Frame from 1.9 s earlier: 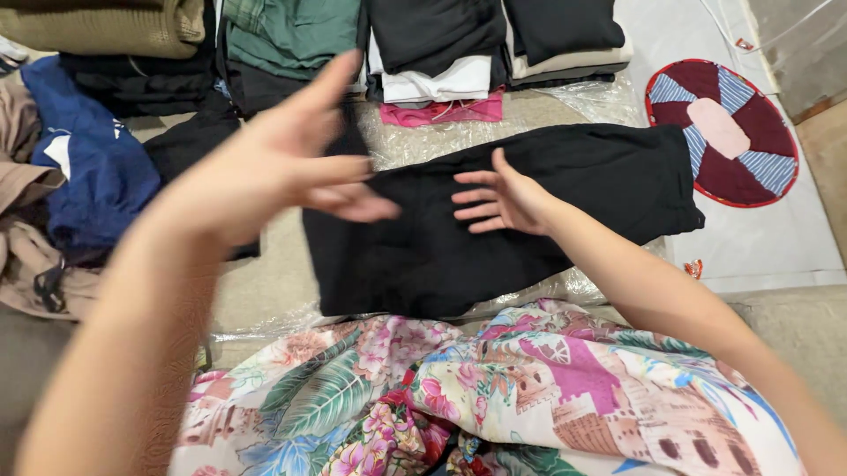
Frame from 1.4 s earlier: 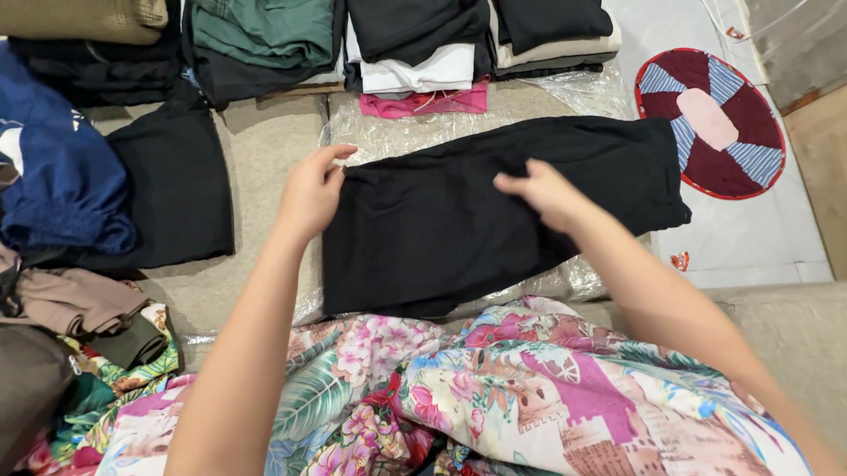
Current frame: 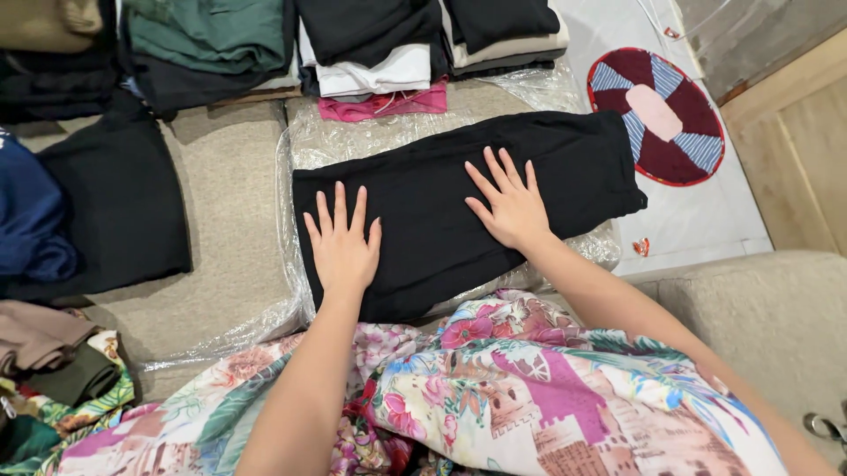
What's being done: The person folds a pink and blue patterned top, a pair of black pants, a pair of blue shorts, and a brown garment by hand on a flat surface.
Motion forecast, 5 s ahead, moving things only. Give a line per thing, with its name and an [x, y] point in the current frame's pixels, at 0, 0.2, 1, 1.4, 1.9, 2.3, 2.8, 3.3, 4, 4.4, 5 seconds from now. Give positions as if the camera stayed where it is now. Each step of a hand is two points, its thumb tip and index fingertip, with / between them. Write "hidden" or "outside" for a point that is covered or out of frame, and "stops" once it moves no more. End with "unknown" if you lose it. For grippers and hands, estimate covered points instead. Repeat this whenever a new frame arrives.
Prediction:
black pants: [457, 212] [457, 212] [459, 203] [466, 204] [469, 207] [466, 209] [429, 210] [444, 206] [454, 200] [448, 196] [392, 227]
left hand: [377, 222]/[362, 188] [372, 236]/[357, 201] [452, 276]/[458, 248] [430, 273]/[409, 254] [339, 215]/[343, 216] [316, 174]/[298, 170] [300, 224]/[295, 208] [396, 176]/[372, 135] [403, 232]/[390, 197] [416, 221]/[370, 192] [218, 252]/[193, 223]
right hand: [468, 202]/[468, 165] [472, 207]/[470, 169] [494, 167]/[513, 153] [528, 152]/[541, 138] [496, 185]/[502, 142] [417, 288]/[389, 261] [440, 224]/[429, 192] [477, 173]/[431, 200] [434, 242]/[427, 226] [436, 206]/[403, 223] [468, 201]/[477, 174]

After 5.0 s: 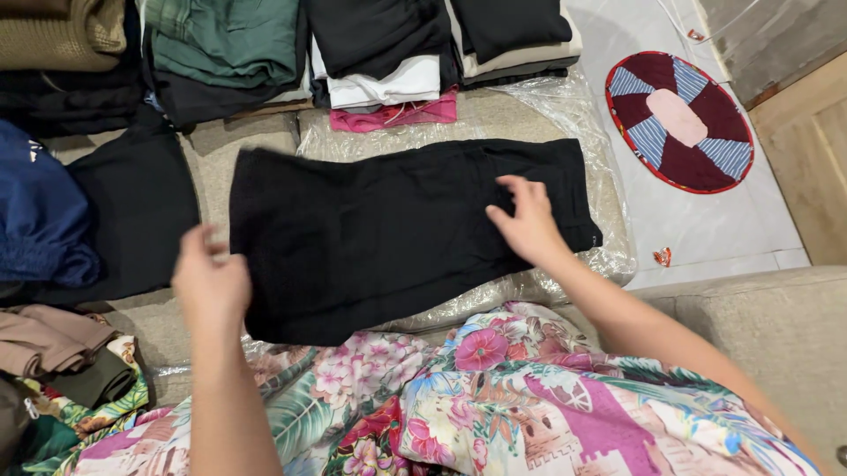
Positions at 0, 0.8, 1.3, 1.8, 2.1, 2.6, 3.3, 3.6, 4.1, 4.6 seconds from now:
black pants: [410, 235] [434, 212] [448, 223] [448, 223] [448, 223] [448, 223] [448, 223] [448, 228] [472, 217] [463, 170]
left hand: [240, 253]/[218, 224] [457, 305]/[446, 277] [380, 217]/[367, 186] [415, 196]/[379, 161] [410, 204]/[399, 166] [345, 255]/[306, 233] [321, 245]/[289, 234] [332, 245]/[299, 236] [401, 226]/[394, 210] [386, 201]/[363, 157]
right hand: [487, 212]/[498, 184] [551, 195]/[544, 143] [513, 197]/[521, 154] [485, 214]/[490, 172] [478, 209]/[475, 171] [480, 227]/[488, 182] [423, 336]/[400, 274] [422, 335]/[400, 276] [409, 319]/[416, 254] [541, 191]/[507, 177]

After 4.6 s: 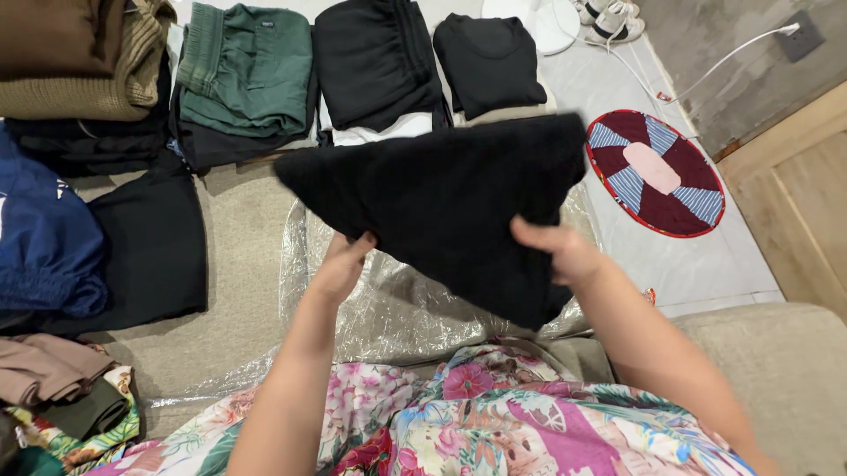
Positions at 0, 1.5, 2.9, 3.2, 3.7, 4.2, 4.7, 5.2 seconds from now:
black pants: [450, 205] [433, 264] [434, 272] [434, 272] [425, 273] [436, 290] [318, 221] [173, 170]
navy blue shorts: [48, 231] [48, 231] [48, 231] [48, 231] [48, 231] [48, 231] [48, 231] [13, 189]
left hand: [384, 231]/[364, 195] [371, 245]/[375, 241] [441, 251]/[438, 216] [422, 258]/[417, 223] [391, 297]/[353, 284] [389, 297]/[412, 295] [346, 249]/[354, 227] [89, 283]/[61, 263]
right hand: [517, 222]/[489, 211] [491, 275]/[486, 270] [445, 275]/[441, 233] [450, 261]/[451, 223] [468, 267]/[506, 232] [494, 243]/[488, 268] [398, 196]/[381, 203] [238, 164]/[231, 148]

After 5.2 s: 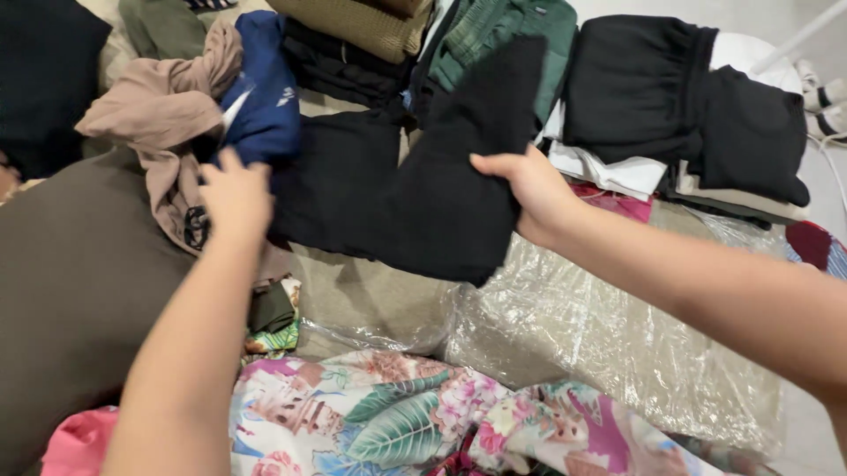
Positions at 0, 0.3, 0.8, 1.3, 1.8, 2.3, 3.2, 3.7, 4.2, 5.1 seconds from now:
black pants: [463, 165] [279, 107] [511, 348] stops
navy blue shorts: [258, 99] [169, 97] [218, 78] [584, 255] outside outside [845, 191] [720, 269] [830, 245] outside
left hand: [266, 196]/[254, 171] [121, 136]/[106, 136] [170, 38]/[198, 45] [602, 219]/[600, 121] outside [788, 230]/[790, 169] [747, 17]/outside outside/[739, 25] outside [674, 283]/[686, 268]
right hand: [475, 162]/[465, 139] [359, 137]/[349, 130] [367, 182]/[406, 100] [630, 203]/[648, 128] outside outside outside outside outside outside

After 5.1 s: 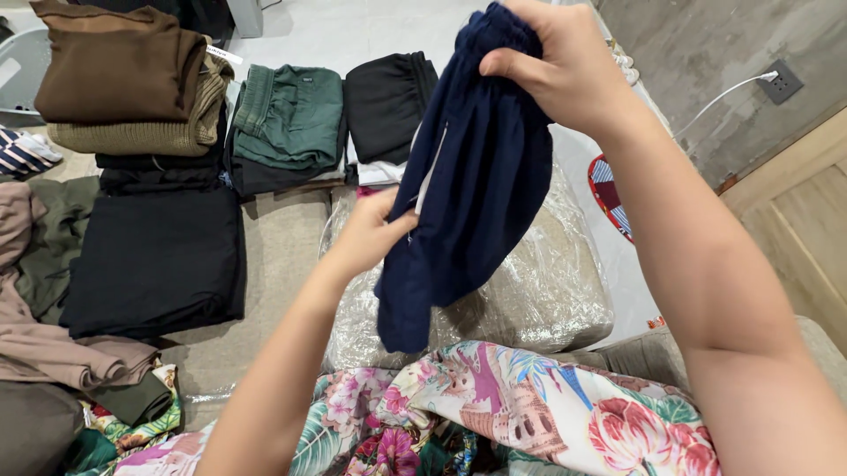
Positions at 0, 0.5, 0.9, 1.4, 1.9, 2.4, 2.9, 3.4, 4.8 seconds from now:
navy blue shorts: [470, 178] [484, 160] [454, 172] [431, 175] [430, 147] [419, 266] [425, 260] [424, 150] [437, 257]
left hand: [421, 216]/[428, 203] [405, 247]/[406, 242] [333, 225]/[333, 220] [275, 196]/[269, 175] [276, 208]/[284, 204] [441, 317]/[412, 272] [430, 240]/[439, 237] [393, 91]/[395, 89] [378, 291]/[369, 287]
right hand: [478, 64]/[483, 45] [514, 32]/[520, 25] [544, 26]/[546, 30] [559, 35]/[555, 36] [579, 140]/[572, 117] [522, 276]/[503, 258] [487, 245]/[474, 229] [488, 93]/[482, 79] [499, 276]/[507, 272]

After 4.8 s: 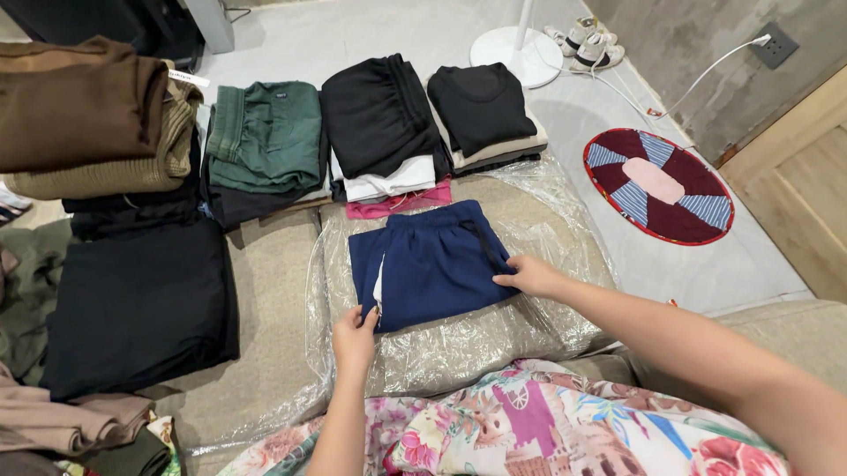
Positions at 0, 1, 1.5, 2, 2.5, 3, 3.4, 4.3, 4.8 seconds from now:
navy blue shorts: [431, 267] [415, 286] [411, 300] [430, 302] [467, 277] [456, 240] [352, 98] [372, 134] [372, 134]
left hand: [374, 309]/[366, 305] [359, 319]/[373, 312] [355, 310]/[382, 289] [377, 291]/[423, 276] [400, 246]/[451, 233] [388, 223]/[422, 217] [307, 103]/[323, 99] [330, 124]/[314, 100] [402, 109]/[401, 102]
right hand: [497, 279]/[505, 274] [478, 317]/[489, 316] [456, 344]/[454, 343] [468, 251]/[456, 250] [501, 235]/[458, 261] [489, 177]/[471, 183] [394, 46]/[395, 22] [390, 90]/[386, 49] [396, 133]/[400, 112]

